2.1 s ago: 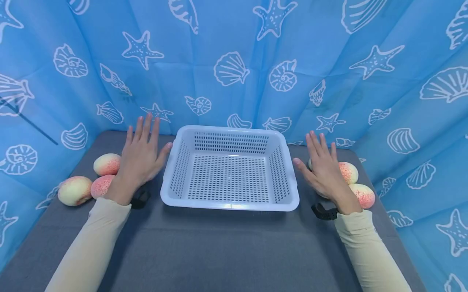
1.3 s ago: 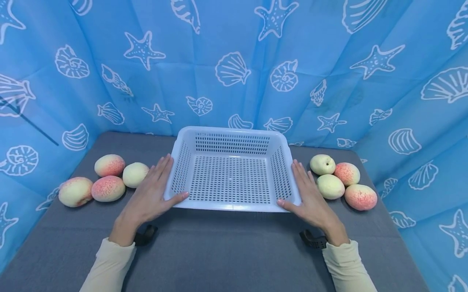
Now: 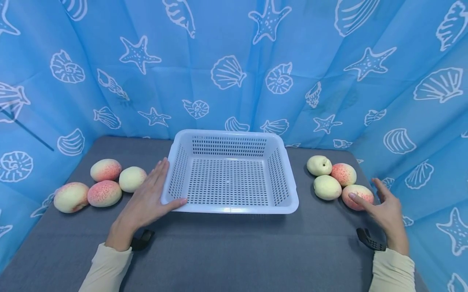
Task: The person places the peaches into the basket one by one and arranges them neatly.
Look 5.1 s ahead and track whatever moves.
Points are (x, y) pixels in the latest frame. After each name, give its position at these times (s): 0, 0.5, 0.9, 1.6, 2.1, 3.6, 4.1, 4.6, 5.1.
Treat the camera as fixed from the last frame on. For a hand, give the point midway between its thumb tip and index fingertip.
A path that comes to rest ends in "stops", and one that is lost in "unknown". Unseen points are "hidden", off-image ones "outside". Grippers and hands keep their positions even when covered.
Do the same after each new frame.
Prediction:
pink and yellow peach: (358, 197) (361, 197) (364, 185) (266, 129) (212, 143) (200, 160) (197, 158) stops
right hand: (368, 186) (362, 193) (363, 181) (264, 130) (210, 144) (202, 163) (202, 162) (210, 149) (227, 146)

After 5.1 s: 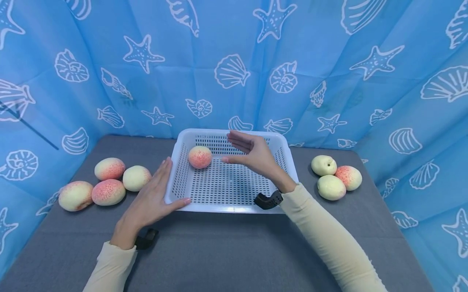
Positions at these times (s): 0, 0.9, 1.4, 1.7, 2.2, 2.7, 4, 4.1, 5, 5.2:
pink and yellow peach: (349, 178) (349, 178) (349, 178) (349, 178) (349, 178) (349, 177) (346, 152) (333, 151) (231, 138) (227, 148)
right hand: (230, 146) (266, 171) (334, 153) (369, 158) (367, 172) (358, 176) (354, 153) (343, 150) (237, 136) (230, 147)

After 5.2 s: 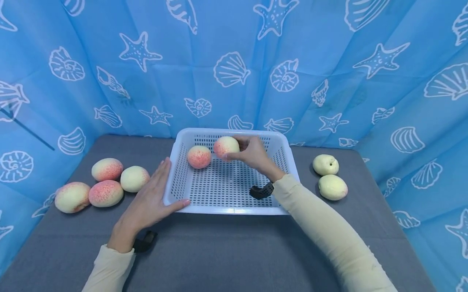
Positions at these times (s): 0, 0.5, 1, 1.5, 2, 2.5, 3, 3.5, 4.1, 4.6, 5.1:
pink and yellow peach: (227, 148) (223, 162) stops
right hand: (230, 147) (225, 161) (228, 162) (229, 161) (235, 145) (252, 154) (262, 168) (322, 154) (347, 171) (339, 183) (338, 185)

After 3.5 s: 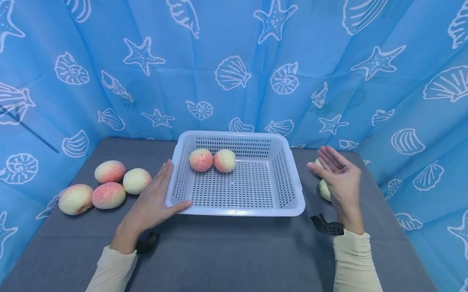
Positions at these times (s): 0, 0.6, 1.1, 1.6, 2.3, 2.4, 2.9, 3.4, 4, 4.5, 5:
pale yellow peach with pink tip: (326, 190) (326, 190) (332, 188) (334, 188) (349, 173) (346, 172) (322, 168) (299, 142) (254, 144) (248, 161) (247, 163)
right hand: (322, 156) (348, 172) (340, 184) (339, 187) (353, 173) (350, 172) (325, 167) (300, 141) (252, 143) (247, 163) (249, 166)

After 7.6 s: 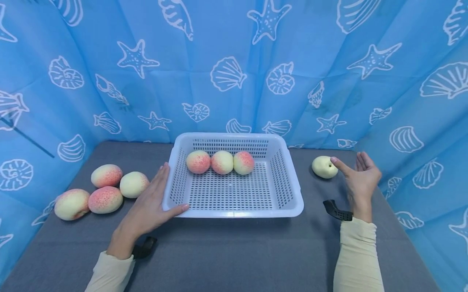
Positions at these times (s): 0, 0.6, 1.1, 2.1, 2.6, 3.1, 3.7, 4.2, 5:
pale yellow dimpled peach: (325, 167) (325, 166) (330, 158) (227, 174) (202, 191) (193, 198) stops
right hand: (354, 154) (332, 166) (336, 158) (235, 174) (204, 192) (199, 201) (199, 199) (200, 202) (200, 202)

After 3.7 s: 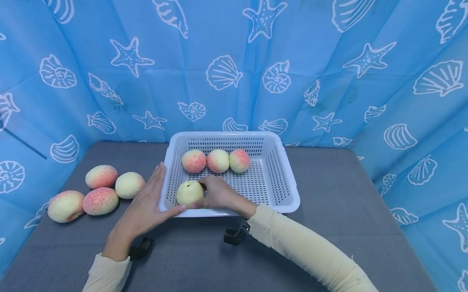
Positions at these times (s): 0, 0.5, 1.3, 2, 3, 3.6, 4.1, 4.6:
right hand: (197, 199) (197, 202) (198, 202) (245, 174) (283, 185) unknown

